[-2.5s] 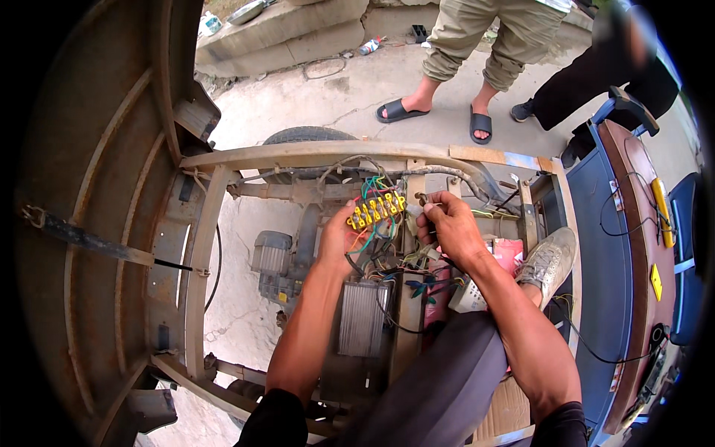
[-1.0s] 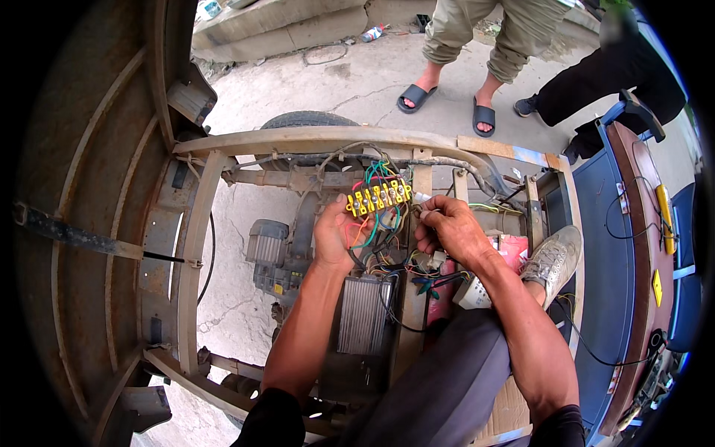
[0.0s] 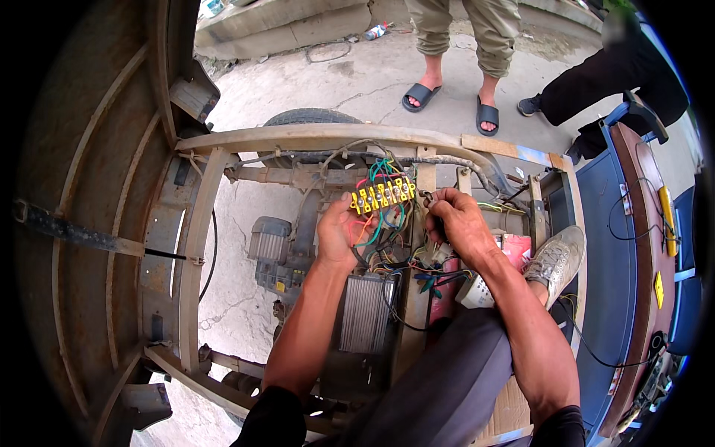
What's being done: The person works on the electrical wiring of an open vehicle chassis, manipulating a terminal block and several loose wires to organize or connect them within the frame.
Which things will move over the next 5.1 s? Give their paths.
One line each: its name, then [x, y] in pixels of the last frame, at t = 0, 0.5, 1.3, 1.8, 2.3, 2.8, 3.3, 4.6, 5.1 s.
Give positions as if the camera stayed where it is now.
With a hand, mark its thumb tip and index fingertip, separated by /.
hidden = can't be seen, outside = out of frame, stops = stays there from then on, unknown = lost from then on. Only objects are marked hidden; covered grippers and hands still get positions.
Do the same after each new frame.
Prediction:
left hand: [343, 192]/[366, 193] [351, 205]/[370, 191] [350, 208]/[370, 191] [349, 208]/[370, 191] [352, 215]/[373, 193] [358, 221]/[375, 192] [358, 222]/[372, 189] [364, 221]/[371, 180] [364, 220]/[372, 180]
right hand: [432, 206]/[429, 209] [431, 207]/[428, 211] [428, 205]/[424, 212] [429, 202]/[424, 209] [431, 202]/[425, 207] [436, 197]/[434, 204] [436, 197]/[434, 203] [433, 199]/[432, 204] [399, 243]/[395, 195]

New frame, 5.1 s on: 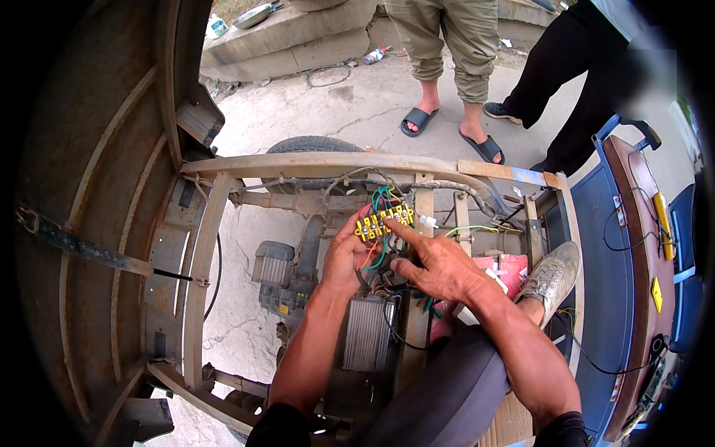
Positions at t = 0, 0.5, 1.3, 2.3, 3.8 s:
left hand: [367, 245]/[374, 206] [368, 246]/[374, 206] [366, 244]/[373, 206] [370, 230]/[376, 216] [380, 229]/[383, 220]
right hand: [400, 266]/[396, 221] [400, 273]/[396, 228] [396, 276]/[389, 231] [404, 255]/[407, 216] [433, 216]/[420, 230]

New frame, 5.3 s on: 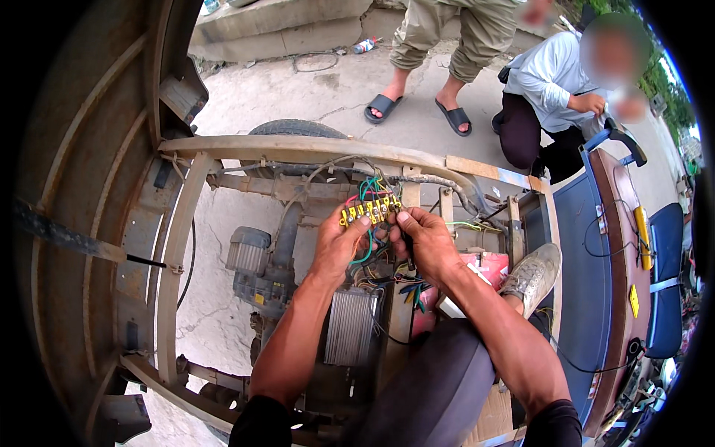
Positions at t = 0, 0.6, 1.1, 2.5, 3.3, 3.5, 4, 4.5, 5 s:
small metal socket wrench: [397, 216] [392, 207] [404, 208] [386, 223] [386, 221] [384, 221] [382, 223] [383, 227] [386, 214]
right hand: [400, 213]/[391, 222] [402, 209]/[400, 220] [412, 211]/[412, 220] [394, 221]/[399, 216] [391, 219]/[389, 228] [389, 222]/[388, 227] [388, 224]/[397, 234] [385, 224]/[390, 234] [394, 223]/[401, 217]

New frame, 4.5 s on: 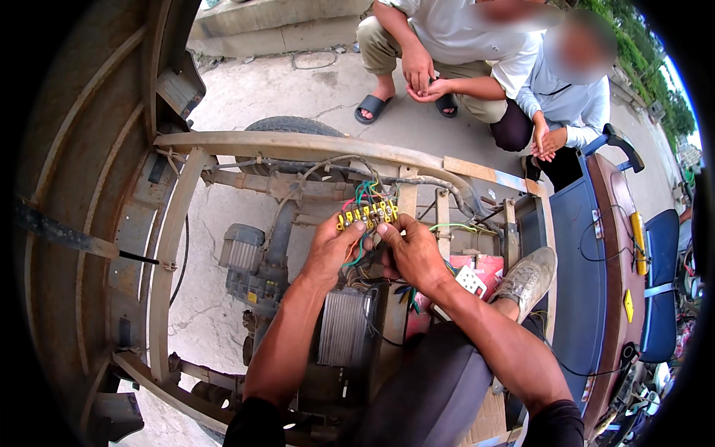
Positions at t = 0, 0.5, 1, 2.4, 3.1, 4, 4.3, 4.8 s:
small metal socket wrench: [379, 227] [382, 214] [378, 206] [387, 209] [386, 214] [386, 200] [385, 207] [393, 198]
right hand: [381, 224]/[386, 235] [390, 224]/[397, 218] [393, 224]/[390, 215] [407, 205]/[403, 195] [394, 203]/[392, 197] [390, 204]/[389, 192] [384, 212]/[384, 206] [396, 204]/[392, 185]

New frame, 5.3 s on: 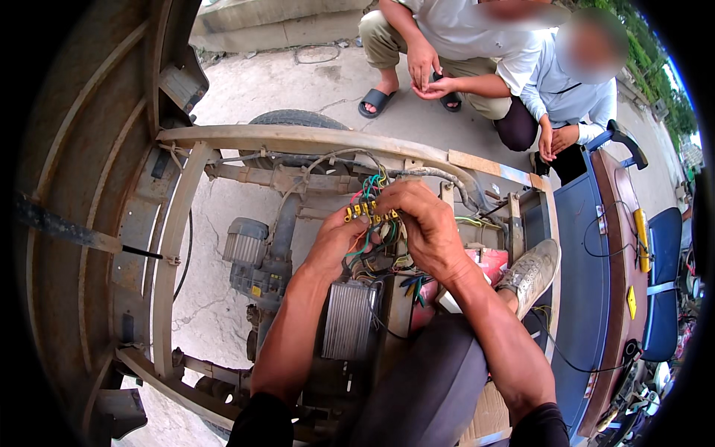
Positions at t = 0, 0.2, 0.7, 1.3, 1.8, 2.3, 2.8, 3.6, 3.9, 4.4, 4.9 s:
yellow terminal block with wires: [371, 211] [371, 211] [369, 211] [368, 212] [367, 213] [366, 211] [367, 212] [355, 209] [360, 207] [365, 210] [373, 208]
small metal socket wrench: [392, 207] [394, 205] [387, 204] [384, 207] [382, 209] [382, 208] [383, 207] hidden hidden hidden [480, 188]
left hand: [366, 217]/[373, 210] [367, 217]/[374, 210] [368, 217]/[374, 209] [369, 218]/[375, 210] [369, 219]/[375, 209] [369, 218]/[375, 209] [370, 219]/[376, 210] [352, 220]/[356, 208] [349, 215]/[355, 208] [350, 215]/[357, 207] [366, 217]/[372, 207]
right hand: [403, 211]/[385, 203] [403, 212]/[389, 207] [392, 214]/[395, 207] [390, 213]/[392, 209] [386, 214]/[386, 207] [390, 214]/[389, 205] [388, 214]/[389, 206] [418, 187]/[425, 179] [614, 204]/[615, 202] [642, 231]/[646, 232] [517, 184]/[509, 171]

